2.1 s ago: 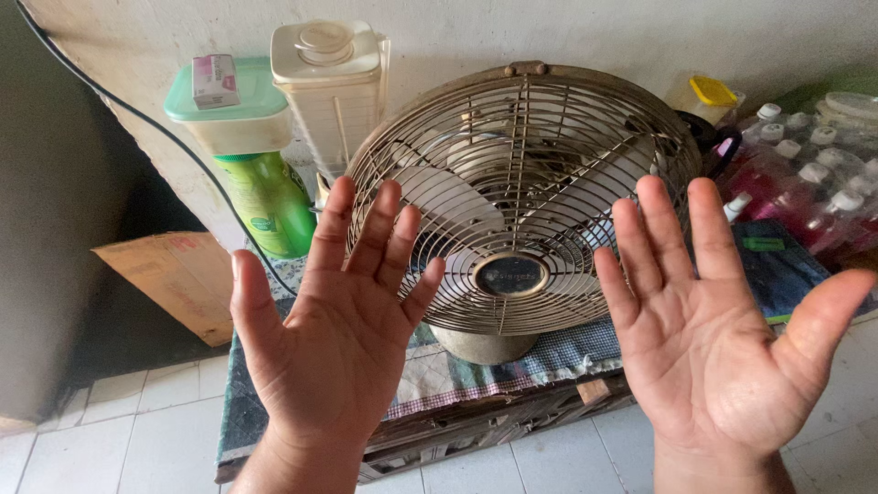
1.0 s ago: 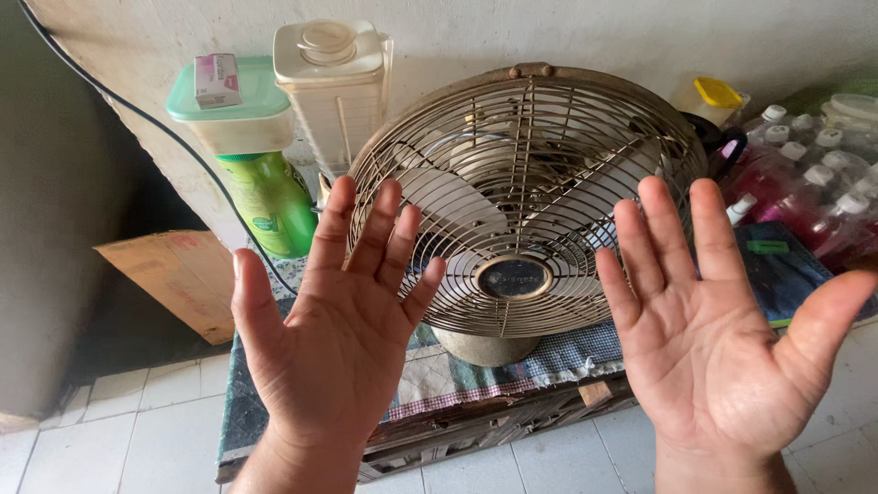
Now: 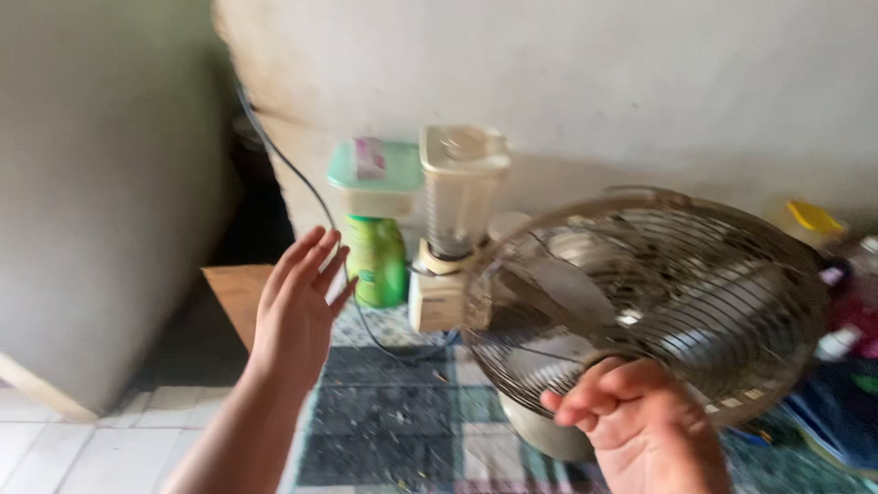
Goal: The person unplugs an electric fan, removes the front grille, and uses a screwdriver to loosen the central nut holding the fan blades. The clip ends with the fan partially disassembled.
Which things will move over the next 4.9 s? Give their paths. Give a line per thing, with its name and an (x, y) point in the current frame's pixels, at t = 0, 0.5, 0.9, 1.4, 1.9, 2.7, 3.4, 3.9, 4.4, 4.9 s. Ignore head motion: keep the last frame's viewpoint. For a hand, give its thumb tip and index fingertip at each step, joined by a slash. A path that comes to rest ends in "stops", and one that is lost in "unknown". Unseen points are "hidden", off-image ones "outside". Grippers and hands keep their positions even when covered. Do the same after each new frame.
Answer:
black power cord with plug: (316, 199) (318, 204) (295, 180) (232, 71) (355, 111) (337, 86) (352, 90) (359, 106) (352, 101) (351, 106)
beige hanging power socket: hidden (199, 21) (199, 21) (199, 21) (242, 30) (228, 27) (247, 17) (246, 7) (236, 8) (232, 21)
left hand: (309, 258)/(318, 233) (285, 163)/(271, 169) (279, 153)/(281, 158) (321, 186)/(324, 179) (261, 88)/outside (248, 72)/(234, 7) (278, 63)/(273, 1) (286, 58)/outside (283, 65)/(270, 2) (275, 77)/(261, 17)
right hand: (666, 413)/(610, 380) (385, 292)/(375, 291) (344, 243)/(339, 243) (244, 110)/(282, 135) (302, 65)/(304, 77) (265, 47)/(285, 58) (288, 44)/(312, 52) (294, 40)/(323, 41) (286, 40)/(318, 42) (277, 19)/(292, 37)

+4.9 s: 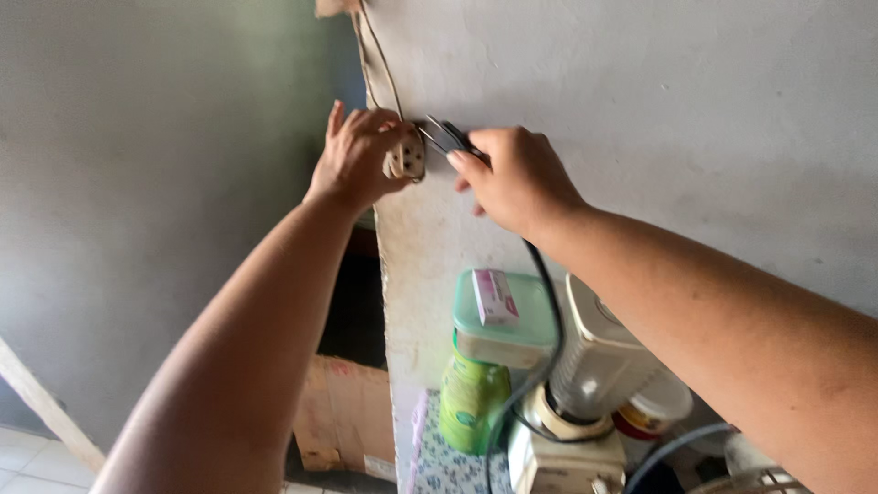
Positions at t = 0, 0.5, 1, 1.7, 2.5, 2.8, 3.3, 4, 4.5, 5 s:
black power cord with plug: (549, 288) (538, 349) (586, 489) outside outside stops
beige hanging power socket: (406, 154) (387, 162) (385, 196) hidden hidden hidden hidden hidden hidden hidden
left hand: (407, 184)/(409, 129) (397, 184)/(389, 130) (455, 379)/(467, 320) outside outside outside/(531, 479) (603, 461)/(589, 422) outside/(666, 478) outside/(670, 462) (664, 474)/(649, 443)
right hand: (455, 159)/(461, 173) (483, 197)/(478, 202) (596, 224)/(555, 230) outside outside outside outside outside outside outside

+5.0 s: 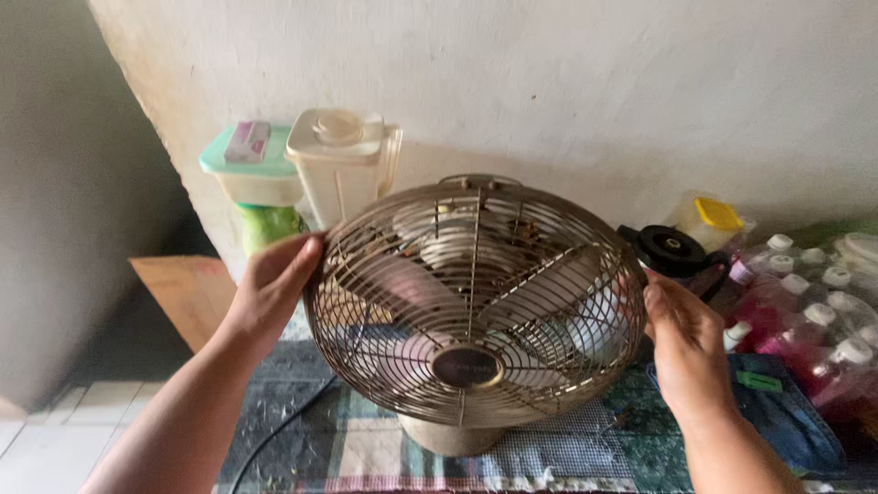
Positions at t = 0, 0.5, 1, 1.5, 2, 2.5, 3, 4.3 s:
metal table fan: (469, 313) (468, 317) (462, 317) (463, 317) (463, 319) (460, 323) (461, 317) (452, 321)
round front fan grille: (471, 336) (466, 335) (460, 338) (455, 341) (457, 343) (453, 346) (455, 339) (439, 341)
left hand: (312, 248)/(331, 240) (326, 287)/(334, 275) (329, 277)/(338, 268) (326, 275)/(335, 269) (327, 288)/(330, 278) (318, 292)/(315, 281) (325, 254)/(322, 277) (439, 263)/(427, 178)
right hand: (657, 301)/(639, 293) (656, 279)/(639, 272) (665, 282)/(643, 271) (663, 279)/(649, 268) (656, 280)/(636, 274) (647, 284)/(629, 276) (648, 283)/(630, 279) (638, 286)/(628, 278)

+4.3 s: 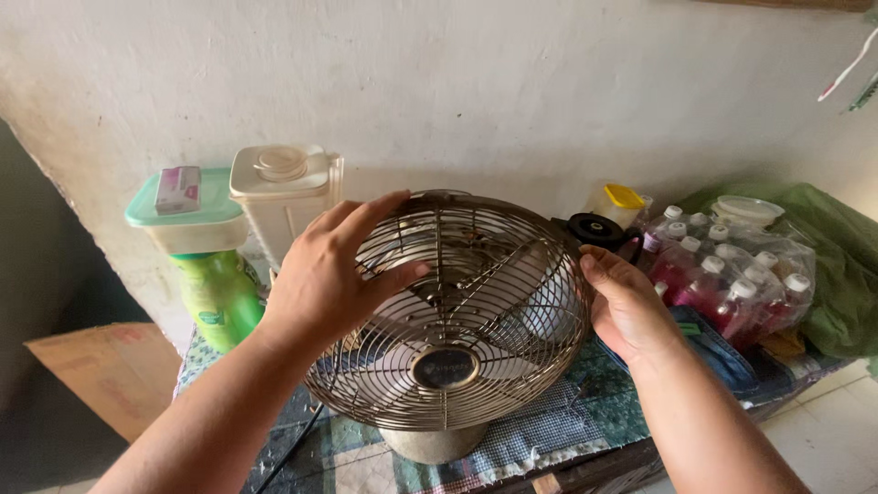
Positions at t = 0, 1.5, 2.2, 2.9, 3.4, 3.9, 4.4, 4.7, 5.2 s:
round front fan grille: (444, 340) (439, 339) (441, 338) (443, 338) (447, 339) (438, 340) (441, 329) (438, 326) (419, 297)
left hand: (427, 269)/(399, 193) (424, 273)/(403, 196) (427, 273)/(407, 194) (396, 276)/(357, 195) (287, 354)/(292, 325) (310, 359)/(277, 308) (306, 346)/(271, 294) (294, 348)/(258, 291) (221, 325)/(181, 257)
right hand: (590, 259)/(579, 254) (583, 342)/(564, 337) (571, 364)/(563, 358) (572, 359)/(559, 353) (599, 335)/(575, 312) (591, 328)/(590, 301) (564, 327)/(592, 291) (571, 320)/(595, 285) (598, 315)/(610, 274)

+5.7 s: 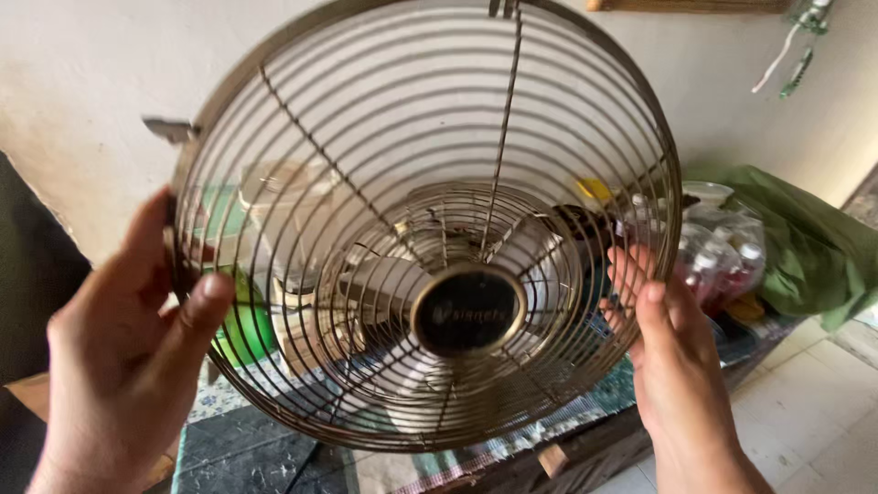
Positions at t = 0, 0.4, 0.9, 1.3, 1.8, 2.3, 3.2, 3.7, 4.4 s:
round front fan grille: (450, 261) (626, 258) outside (847, 168) (795, 185) (723, 197) (701, 214) (696, 213) (705, 204)
left hand: (217, 276)/(177, 188) (437, 265)/(379, 166) (735, 208)/(690, 148) (720, 146)/(674, 130) (685, 149)/(691, 159) (650, 187)/(648, 173) (632, 207)/(633, 203) (629, 214)/(609, 209) (671, 280)/(677, 267)
right hand: (653, 283)/(635, 248) (813, 280)/(752, 254) outside outside outside (808, 237)/(813, 193) (786, 249)/(775, 208) (792, 246)/(784, 199) (738, 245)/(719, 233)

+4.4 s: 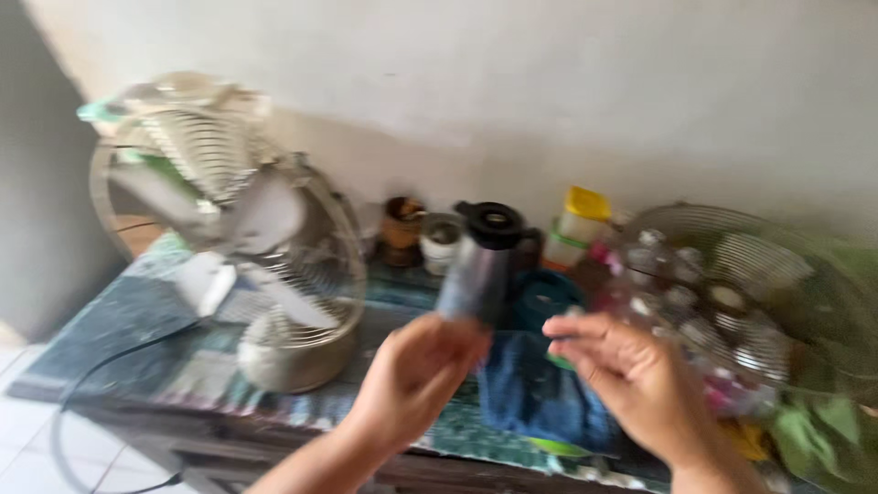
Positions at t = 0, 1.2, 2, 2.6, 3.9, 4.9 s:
metal table fan: (247, 247) (247, 247) (206, 293) (207, 291) (197, 288) (199, 287)
blue-handled screwdriver: hidden hidden (235, 250) (244, 286) (219, 276) (212, 275)
left hand: (457, 366)/(468, 353) (142, 368)/(148, 335) (124, 255)/(126, 218) (122, 255)/(128, 223) (122, 257)/(122, 231) (124, 262)/(125, 235)
right hand: (566, 352)/(551, 328) (355, 430)/(341, 396) (238, 281)/(250, 245) (232, 297)/(249, 258) (205, 296)/(224, 269) (205, 283)/(215, 264)

